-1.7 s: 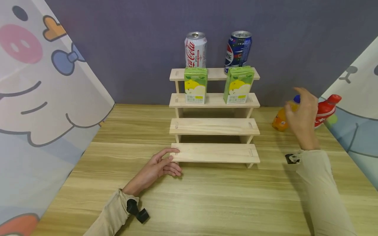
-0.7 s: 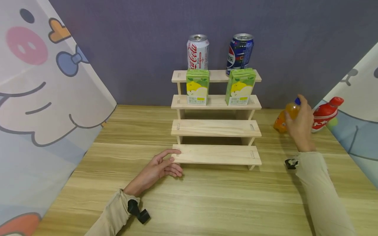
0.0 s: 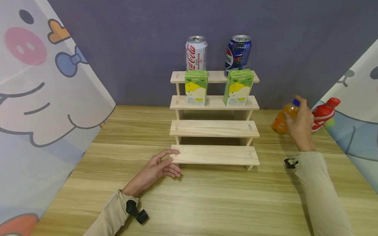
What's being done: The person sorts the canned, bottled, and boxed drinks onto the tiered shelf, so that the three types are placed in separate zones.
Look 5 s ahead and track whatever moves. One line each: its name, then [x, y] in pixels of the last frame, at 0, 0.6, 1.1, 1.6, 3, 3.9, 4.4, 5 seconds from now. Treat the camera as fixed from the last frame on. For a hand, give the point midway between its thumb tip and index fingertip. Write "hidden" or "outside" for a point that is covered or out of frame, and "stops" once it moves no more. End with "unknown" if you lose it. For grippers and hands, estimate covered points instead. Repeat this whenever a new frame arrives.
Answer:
orange soda bottle with blue cap: [285, 117] [288, 116] [282, 110] [286, 108] [266, 103] [223, 104] [210, 109] [200, 111]
right hand: [296, 103] [298, 101] [292, 95] [297, 93] [276, 90] [226, 92] [209, 96] [197, 99]

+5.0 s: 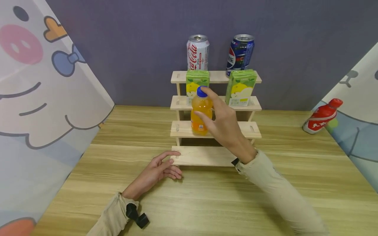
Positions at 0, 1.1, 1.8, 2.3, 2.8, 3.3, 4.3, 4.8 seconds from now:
right hand: [199, 100] [207, 105] [248, 98] [294, 84] [326, 88] [351, 93] [338, 106] [337, 106]

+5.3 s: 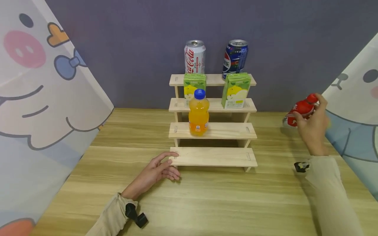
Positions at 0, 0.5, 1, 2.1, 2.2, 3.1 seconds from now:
red drink bottle with red cap: [301, 111] [284, 107] [273, 106] [247, 107] [246, 108] [239, 112]
right hand: [311, 102] [295, 98] [283, 98] [254, 100] [251, 101] [243, 104]

